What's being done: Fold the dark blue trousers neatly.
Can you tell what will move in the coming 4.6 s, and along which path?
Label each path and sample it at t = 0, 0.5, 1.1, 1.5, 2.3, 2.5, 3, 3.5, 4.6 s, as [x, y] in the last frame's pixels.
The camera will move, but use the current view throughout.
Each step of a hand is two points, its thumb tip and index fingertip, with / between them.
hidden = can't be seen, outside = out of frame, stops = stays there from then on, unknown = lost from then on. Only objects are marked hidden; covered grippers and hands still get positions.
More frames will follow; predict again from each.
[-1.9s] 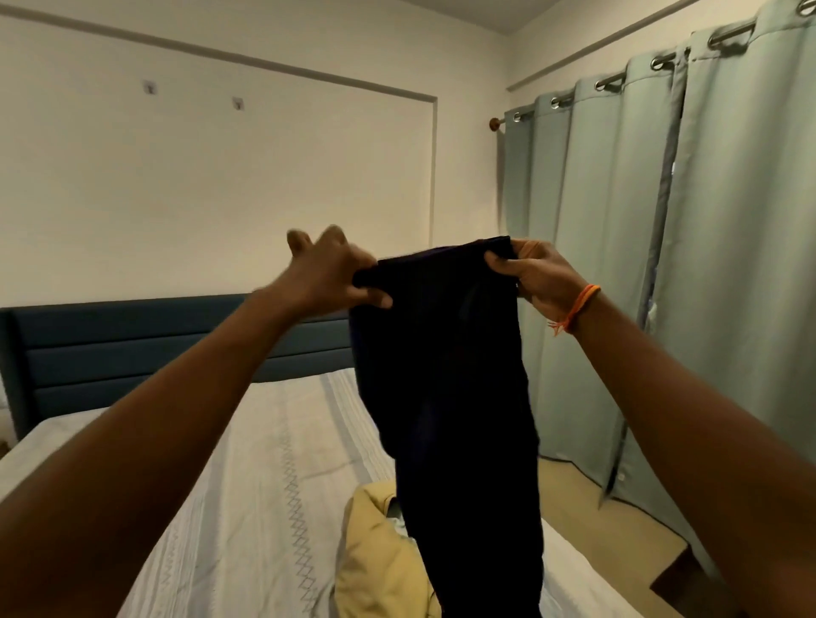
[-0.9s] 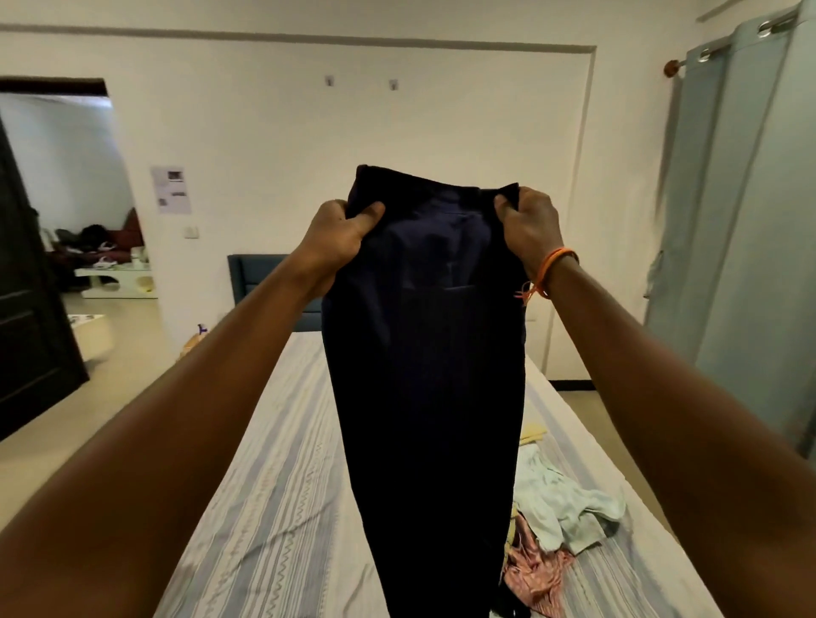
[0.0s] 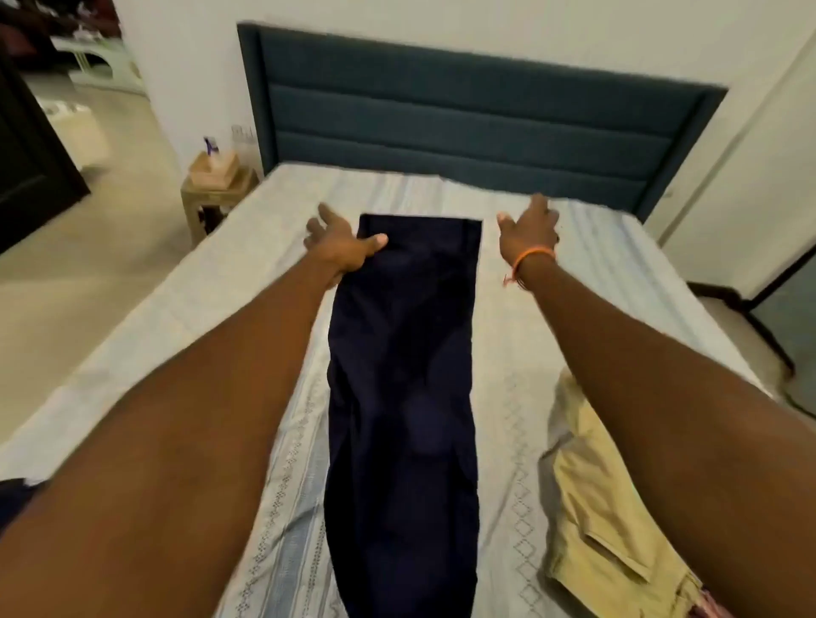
dark blue trousers: [405, 440] [390, 492] [413, 515] [418, 547] [409, 552] [414, 565] [406, 549] [405, 547] [409, 557]
left hand: [383, 260]/[333, 243] [377, 589]/[367, 590] outside outside outside outside outside outside outside
right hand: [491, 244]/[514, 237] [436, 585]/[446, 593] outside outside outside outside outside outside outside

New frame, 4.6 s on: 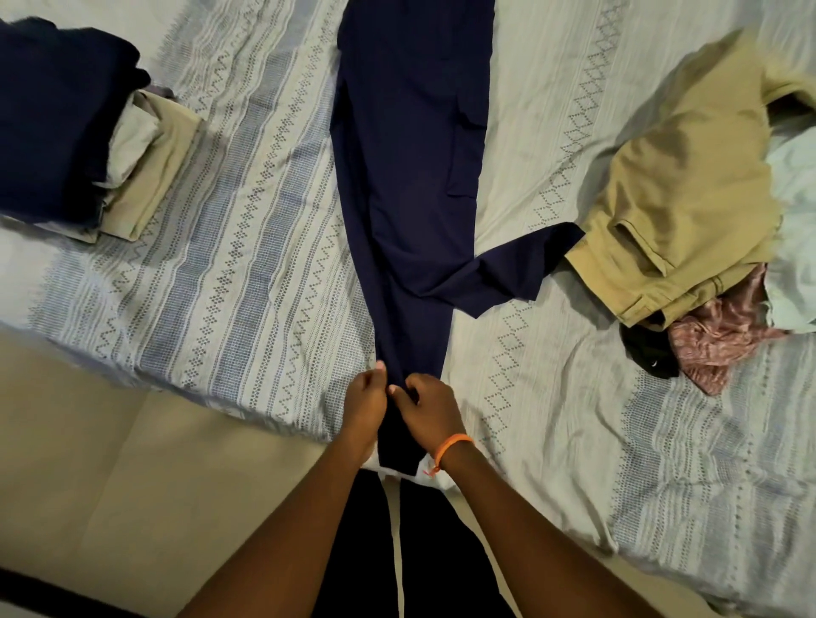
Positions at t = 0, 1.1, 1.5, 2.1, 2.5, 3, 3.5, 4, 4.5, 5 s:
dark blue trousers: [411, 178] [406, 185] [408, 184] [408, 186] [407, 187] [398, 199] [384, 216] [382, 224] [370, 205] [401, 121]
left hand: [383, 362]/[394, 380] [379, 403]/[388, 350] [377, 405]/[391, 353] [426, 374]/[427, 391] [367, 436]/[369, 431] [374, 375]/[364, 377] [310, 411]/[304, 418] [329, 414]/[321, 401] [308, 398]/[311, 387] [341, 131]/[346, 159]
right hand: [385, 393]/[394, 408] [531, 282]/[524, 255] [524, 295]/[517, 277] [388, 452]/[375, 423] [439, 401]/[465, 390] [431, 392]/[447, 400] [403, 420]/[417, 441] [396, 420]/[416, 419] [422, 417]/[436, 400] [501, 155]/[482, 184]

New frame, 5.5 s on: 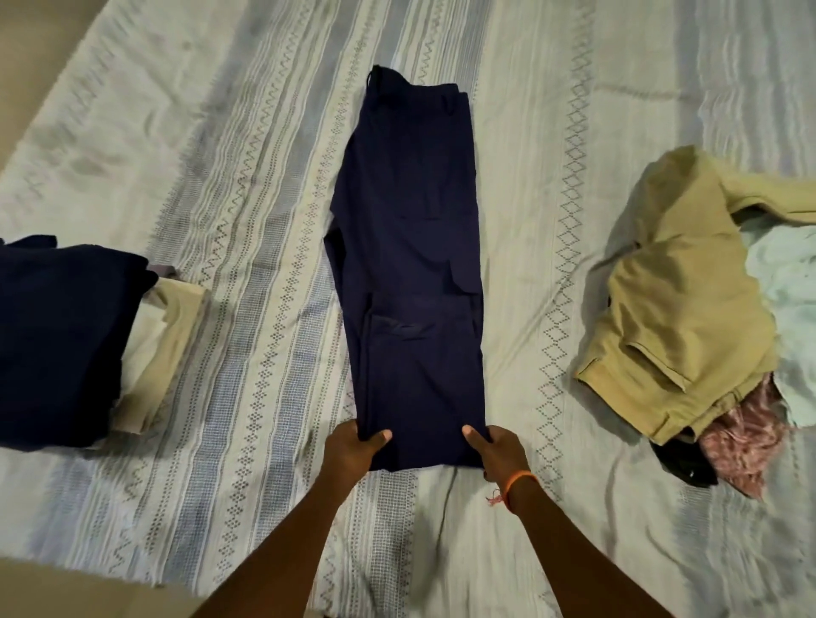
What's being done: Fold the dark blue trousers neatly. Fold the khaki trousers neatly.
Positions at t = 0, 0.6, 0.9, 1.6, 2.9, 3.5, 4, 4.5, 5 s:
dark blue trousers: [413, 280] [381, 347] [394, 282] [403, 267] [403, 367] [395, 347] [387, 349] [345, 364] [365, 388]
left hand: [387, 431]/[378, 424] [334, 495]/[324, 477] [356, 297]/[364, 310] [371, 359]/[350, 351] [354, 318]/[335, 319] [335, 274]/[333, 288] [363, 318]/[354, 326] [313, 372]/[265, 338] [399, 467]/[390, 449]
right hand: [463, 424]/[476, 449] [466, 514]/[478, 505] [488, 300]/[478, 318] [447, 348]/[456, 359] [478, 332]/[489, 346] [467, 296]/[472, 306] [440, 318]/[449, 324] [415, 355]/[433, 362] [516, 483]/[516, 508]

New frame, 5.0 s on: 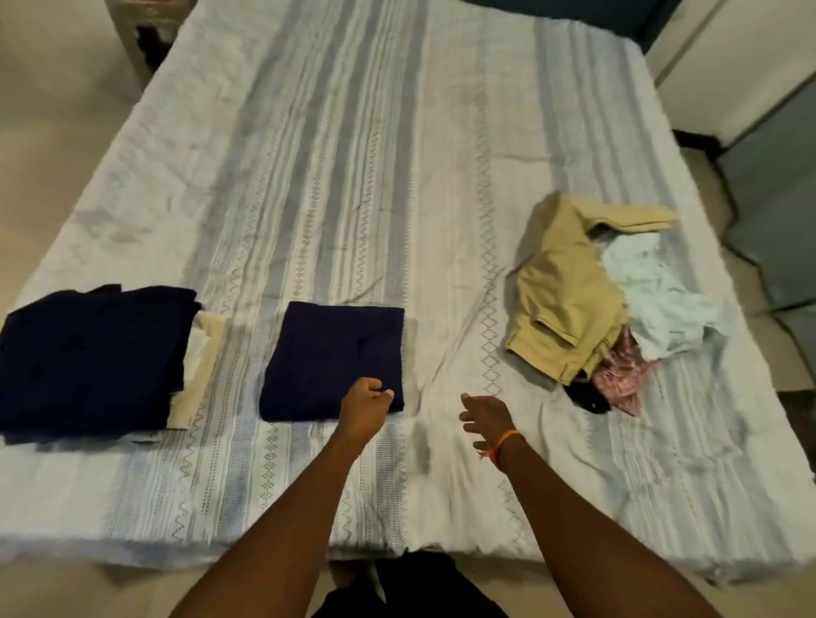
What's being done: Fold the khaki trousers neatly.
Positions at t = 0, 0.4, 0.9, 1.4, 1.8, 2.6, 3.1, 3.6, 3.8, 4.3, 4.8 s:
khaki trousers: [567, 287] [567, 287] [559, 287] [575, 275] [614, 221] [693, 319] [808, 318] outside outside outside outside
left hand: [389, 391]/[382, 386] [456, 398]/[456, 396] [528, 364]/[532, 363] [540, 361]/[531, 352] [652, 280]/[630, 267] outside outside outside outside outside unknown
right hand: [462, 396]/[464, 410] [539, 387]/[535, 396] [569, 366]/[574, 371] [568, 296]/[571, 308] [714, 185]/[697, 242] outside unknown

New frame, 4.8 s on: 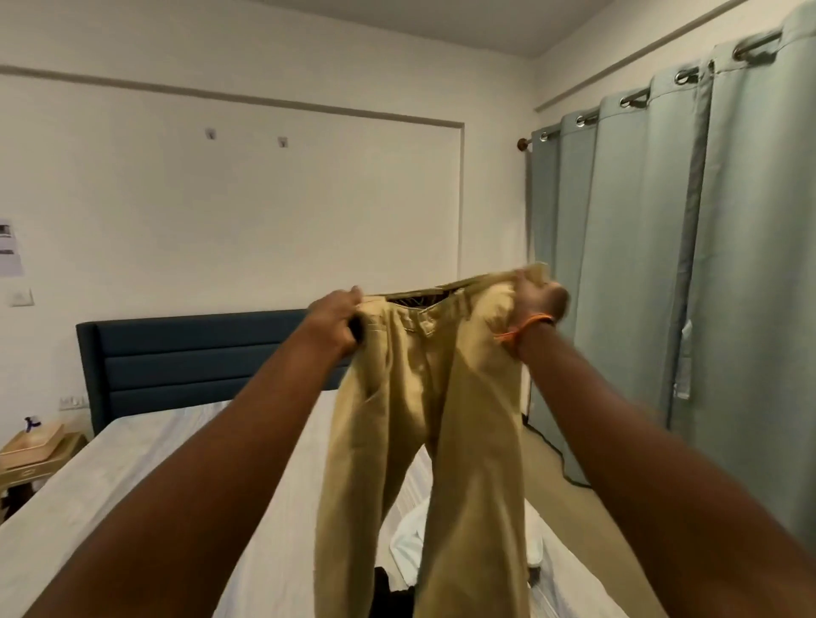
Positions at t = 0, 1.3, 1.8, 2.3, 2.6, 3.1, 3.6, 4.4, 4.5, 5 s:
khaki trousers: [431, 433] [403, 483] [359, 552] [311, 572] [277, 545] outside outside outside outside outside
left hand: [366, 289]/[373, 300] [367, 310]/[360, 328] [326, 353]/[322, 363] [255, 401]/[255, 433] [236, 423]/[231, 444] outside outside outside outside outside
right hand: [518, 271]/[519, 289] [453, 278]/[468, 308] [418, 370]/[408, 380] [344, 418]/[336, 434] [299, 433]/[300, 451] outside outside outside outside outside

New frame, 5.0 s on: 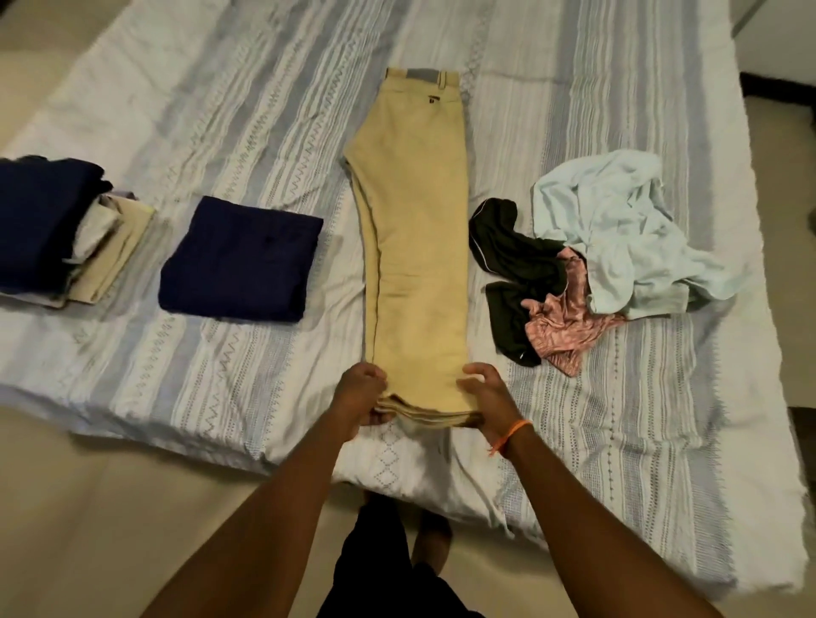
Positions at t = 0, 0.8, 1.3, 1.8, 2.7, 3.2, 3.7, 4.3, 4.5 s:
khaki trousers: [414, 242] [407, 202] [407, 203] [414, 296] [407, 222] [403, 236] [403, 250] [407, 276] [404, 274]
left hand: [382, 383]/[383, 379] [395, 284]/[371, 302] [388, 288]/[378, 292] [402, 388]/[372, 388] [391, 185]/[385, 203] [398, 278]/[373, 289] [386, 297]/[373, 305] [385, 330]/[344, 342] [384, 326]/[360, 333]
right hand: [457, 382]/[464, 372] [431, 288]/[454, 293] [435, 295]/[444, 307] [467, 404]/[485, 373] [453, 218]/[458, 222] [433, 277]/[450, 282] [437, 300]/[445, 315] [443, 333]/[467, 338] [444, 337]/[461, 346]

